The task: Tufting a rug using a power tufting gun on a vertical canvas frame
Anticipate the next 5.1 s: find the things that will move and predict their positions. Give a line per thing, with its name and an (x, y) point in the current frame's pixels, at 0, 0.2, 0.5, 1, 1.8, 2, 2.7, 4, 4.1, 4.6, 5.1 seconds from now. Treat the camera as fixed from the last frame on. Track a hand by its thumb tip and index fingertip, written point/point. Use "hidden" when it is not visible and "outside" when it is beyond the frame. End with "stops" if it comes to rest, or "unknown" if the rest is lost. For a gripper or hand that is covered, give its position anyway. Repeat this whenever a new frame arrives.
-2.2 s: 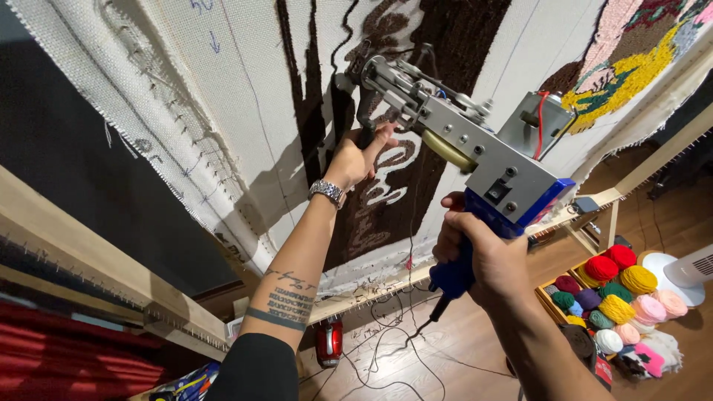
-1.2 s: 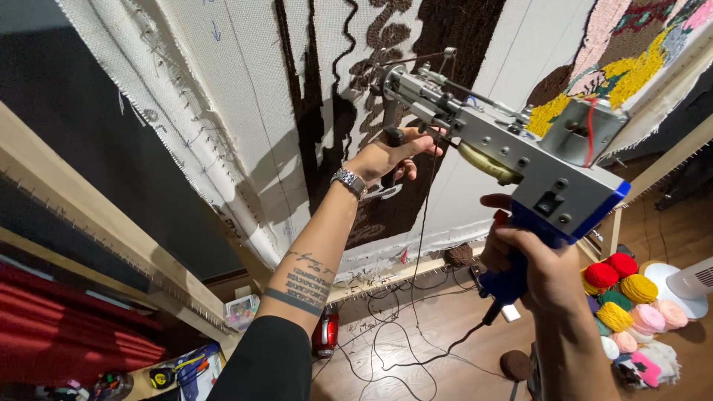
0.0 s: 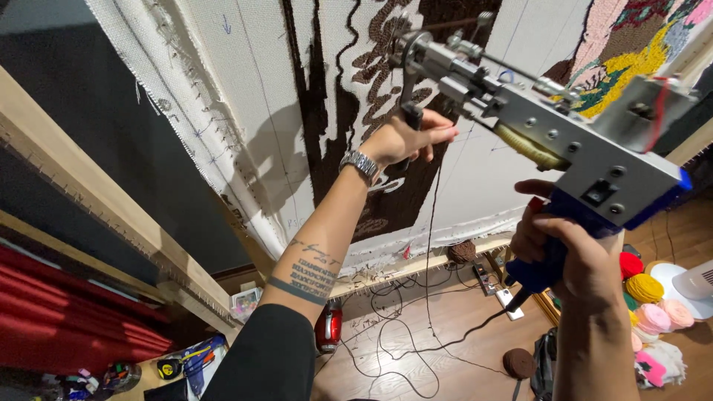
silver and blue tufting gun: (563, 145) (529, 148) (512, 145) (506, 142) (505, 141) (497, 136) (431, 133) (463, 128) (478, 136) (517, 163) (550, 177)
left hand: (452, 134)/(455, 140) (435, 149)/(435, 153) (423, 154)/(416, 159) (420, 152)/(404, 156) (418, 151)/(413, 153) (415, 147)/(413, 149) (385, 122)/(385, 117) (397, 115)/(400, 110) (407, 126)/(412, 118) (441, 144)/(448, 136) (390, 88)/(373, 88)
right hand: (537, 223)/(516, 190) (514, 218)/(495, 191) (499, 210)/(481, 188) (490, 206)/(475, 185) (490, 205)/(473, 184) (482, 201)/(466, 181) (402, 182)/(402, 187) (421, 181)/(420, 167) (435, 191)/(436, 179) (498, 229)/(482, 204) (528, 240)/(540, 246)

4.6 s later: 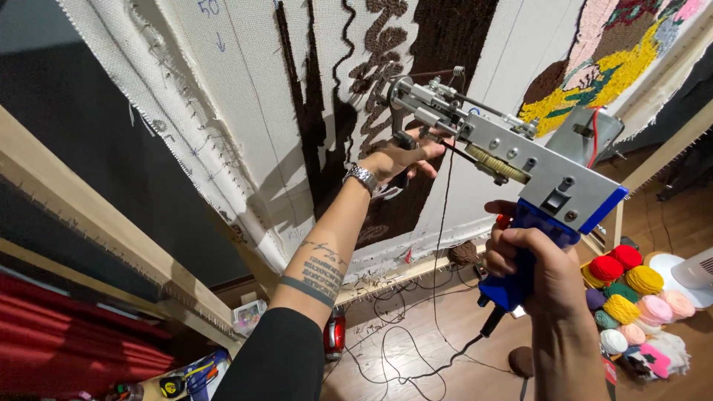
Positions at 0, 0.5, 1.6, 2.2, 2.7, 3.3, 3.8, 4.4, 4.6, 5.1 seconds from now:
silver and blue tufting gun: (521, 167) (556, 181) (562, 193) (569, 199) (566, 199) (550, 191) (548, 199) (543, 201) (542, 199) (519, 167)
left hand: (443, 150)/(448, 141) (389, 96)/(371, 96) (382, 95)/(369, 89) (380, 97)/(362, 96) (364, 98)/(362, 99) (434, 185)/(430, 160) (439, 192)/(444, 195) (437, 199)/(438, 201) (437, 199)/(438, 202) (422, 160)/(423, 167)
right hand: (507, 236)/(489, 211) (537, 245)/(550, 251) (545, 259)/(558, 269) (551, 268)/(528, 243) (549, 266)/(544, 253) (553, 264)/(546, 250) (551, 270)/(530, 250) (544, 271)/(523, 249) (541, 271)/(523, 251) (509, 239)/(490, 213)

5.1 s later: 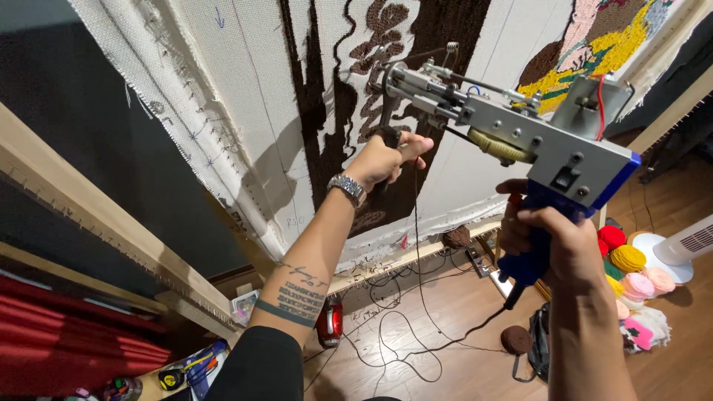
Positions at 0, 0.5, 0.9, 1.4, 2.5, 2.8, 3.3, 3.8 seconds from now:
silver and blue tufting gun: (528, 145) (510, 125) (502, 118) (478, 117) (506, 131) (499, 125) (481, 107) (456, 109)
left hand: (429, 142)/(429, 150) (416, 132)/(417, 140) (412, 128)/(412, 135) (398, 114)/(399, 123) (405, 133)/(408, 126) (407, 125)/(408, 127) (397, 110)/(398, 117) (384, 104)/(392, 106)
right hand: (521, 216)/(501, 191) (503, 196)/(484, 173) (494, 189)/(476, 169) (463, 182)/(454, 167) (501, 196)/(485, 172) (497, 191)/(480, 170) (476, 175)/(461, 155) (446, 170)/(437, 149)

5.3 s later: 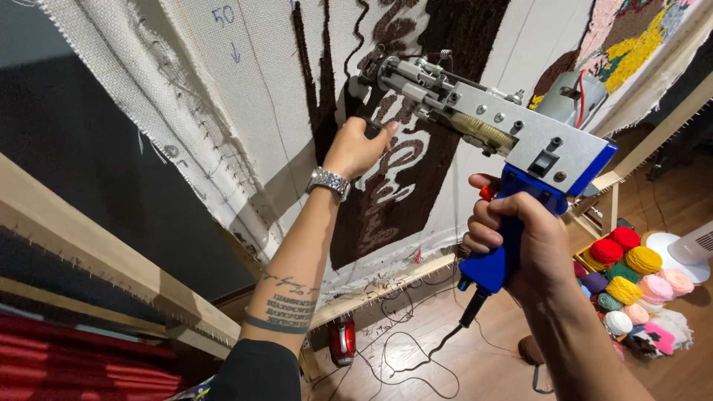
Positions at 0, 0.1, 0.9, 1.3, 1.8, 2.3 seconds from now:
silver and blue tufting gun: (510, 134) (533, 142) (609, 151) (633, 155) (513, 202) (360, 224)
left hand: (394, 129)/(388, 155) (433, 134)/(420, 140) (495, 139)/(491, 147) (501, 141)/(506, 141) (426, 203)/(432, 211) (304, 266)/(319, 274)
right hand: (486, 209)/(469, 182) (520, 226)/(496, 193) (620, 239)/(581, 210) (643, 240)/(604, 207) (538, 256)/(532, 228) (443, 223)/(406, 213)

